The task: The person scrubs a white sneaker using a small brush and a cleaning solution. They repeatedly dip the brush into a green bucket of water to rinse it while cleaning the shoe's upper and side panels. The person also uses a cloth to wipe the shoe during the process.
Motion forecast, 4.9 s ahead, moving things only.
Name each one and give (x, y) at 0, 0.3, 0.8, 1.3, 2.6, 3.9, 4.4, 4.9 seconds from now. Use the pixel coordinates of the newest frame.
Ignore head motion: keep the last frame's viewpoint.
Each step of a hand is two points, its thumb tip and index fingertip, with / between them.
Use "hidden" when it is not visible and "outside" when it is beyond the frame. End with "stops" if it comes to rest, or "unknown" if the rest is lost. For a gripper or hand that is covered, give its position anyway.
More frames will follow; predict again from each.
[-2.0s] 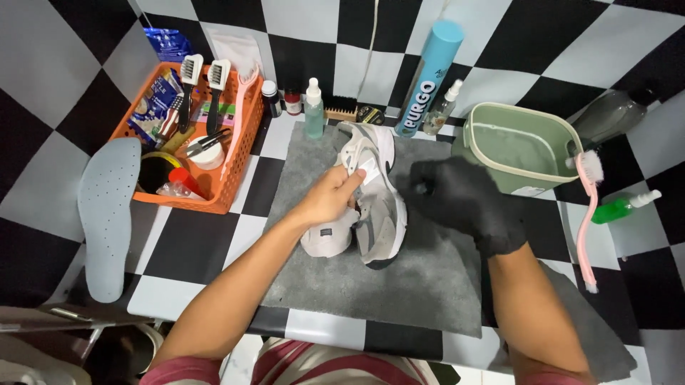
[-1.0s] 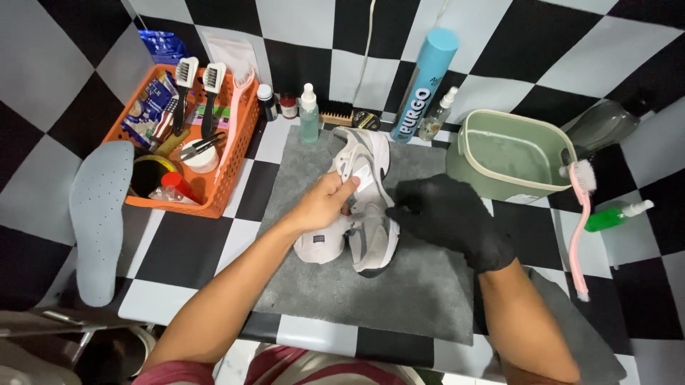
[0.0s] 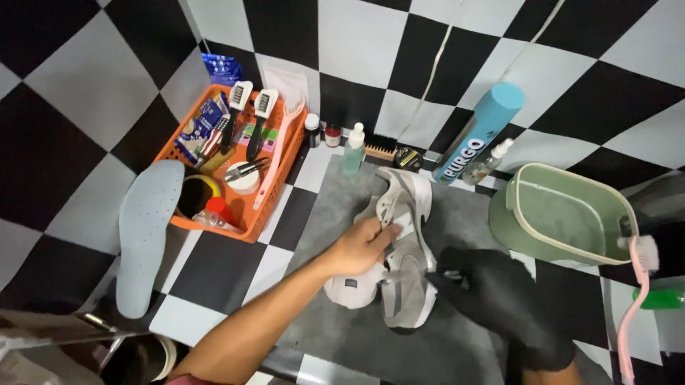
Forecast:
small clear toothbrush: (441, 274) (442, 273) (449, 277) (451, 272) (450, 276) (448, 267) (450, 267) (555, 207)
right hand: (428, 276)/(444, 282) (439, 272)/(443, 274) (446, 279)/(442, 267) (451, 271)/(449, 267) (459, 273)/(457, 268) (453, 266)/(455, 262) (454, 267)/(455, 261) (564, 223)/(561, 220)

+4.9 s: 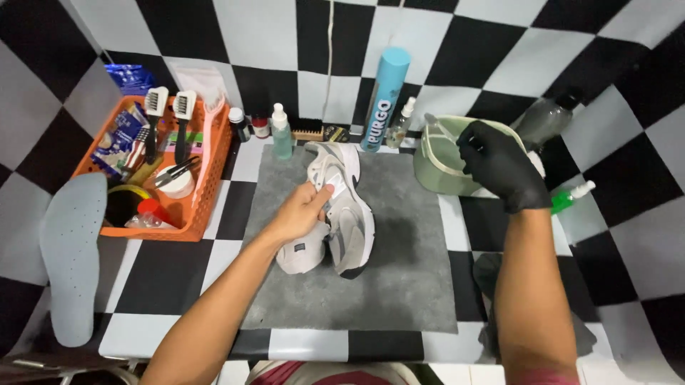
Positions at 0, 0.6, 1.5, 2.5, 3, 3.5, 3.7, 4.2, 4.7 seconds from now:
small clear toothbrush: (449, 136) (465, 196) (465, 196) (465, 196) (465, 196) (465, 196) (465, 196) (465, 196) (482, 185)
dark grey cloth: (530, 310) (530, 310) (357, 221) (327, 212) (339, 193) (332, 191) (370, 206) (503, 316) (519, 318)
right hand: (462, 150)/(460, 149) (482, 225)/(505, 225) (359, 222)/(347, 195) (328, 222)/(333, 191) (354, 182)/(354, 167) (339, 193)/(334, 167) (382, 189)/(381, 157) (487, 274)/(494, 246) (468, 197)/(480, 189)

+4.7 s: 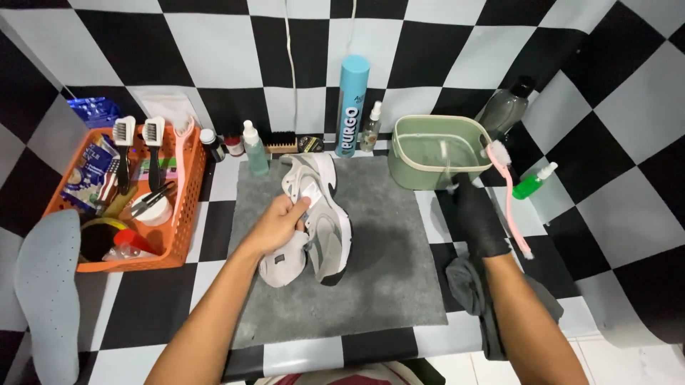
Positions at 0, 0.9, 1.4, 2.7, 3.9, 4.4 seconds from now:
small clear toothbrush: (448, 174) (443, 141) (434, 152) (344, 196) (341, 203) (337, 208)
right hand: (439, 188)/(450, 179) (452, 148)/(446, 140) (440, 153)/(438, 148) (346, 201)/(348, 189) (344, 212)/(346, 203) (335, 217)/(341, 206)

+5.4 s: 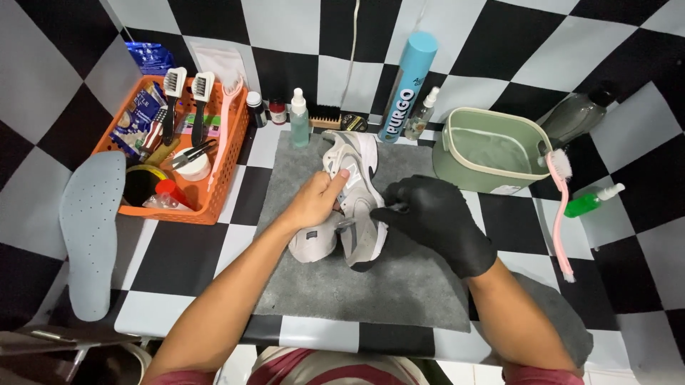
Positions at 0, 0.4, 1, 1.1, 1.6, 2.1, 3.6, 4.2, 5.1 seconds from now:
small clear toothbrush: (387, 210) (422, 168) (490, 155) (489, 155) (516, 167) (520, 163) (397, 188) (392, 201) (387, 202)
left hand: (345, 173)/(338, 209) (345, 171)/(338, 208) (347, 172)/(321, 196) (347, 172)/(321, 197) (348, 171)/(326, 198) (347, 171)/(323, 198) (343, 170)/(333, 206) stops
right hand: (377, 217)/(387, 205) (416, 175)/(424, 166) (502, 154)/(501, 161) (499, 154)/(499, 162) (521, 171)/(518, 172) (530, 162)/(529, 162) (391, 197)/(394, 187) (375, 211)/(387, 201) (371, 211)/(383, 201)

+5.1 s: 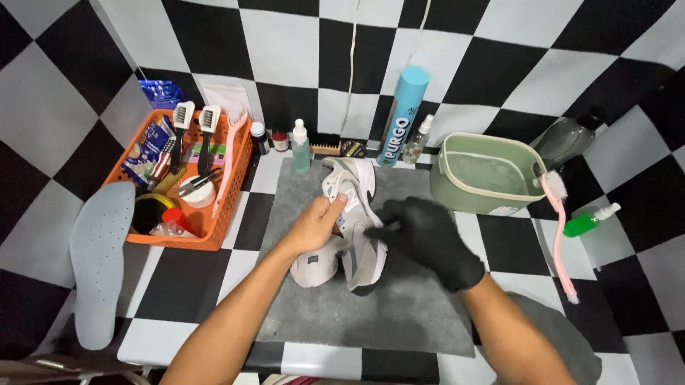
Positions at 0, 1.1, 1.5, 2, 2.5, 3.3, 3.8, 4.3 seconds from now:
small clear toothbrush: (385, 227) (397, 213) (388, 224) (402, 209) (401, 206) (399, 211) (492, 173) (500, 155)
right hand: (370, 236)/(382, 226) (390, 219)/(396, 210) (376, 232)/(385, 223) (394, 218)/(399, 208) (391, 215)/(396, 204) (388, 216)/(398, 209) (498, 171)/(498, 167) (513, 156)/(514, 156)

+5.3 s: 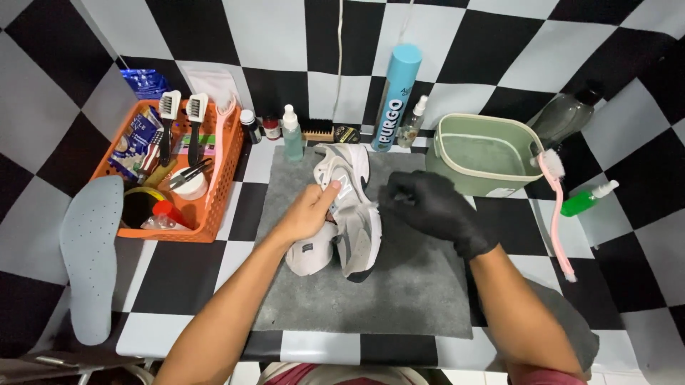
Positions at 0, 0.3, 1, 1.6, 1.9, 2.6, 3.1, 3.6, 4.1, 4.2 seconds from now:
small clear toothbrush: (390, 201) (392, 197) (380, 210) (372, 220) (378, 214) (387, 195) (387, 192) (377, 212) (392, 195) (379, 213)
right hand: (389, 203)/(386, 195) (390, 204)/(389, 195) (376, 218)/(375, 208) (374, 227)/(376, 217) (374, 224)/(374, 213) (386, 199)/(393, 193) (393, 197)/(399, 189) (374, 220)/(378, 211) (393, 202)/(393, 195) (376, 224)/(378, 214)

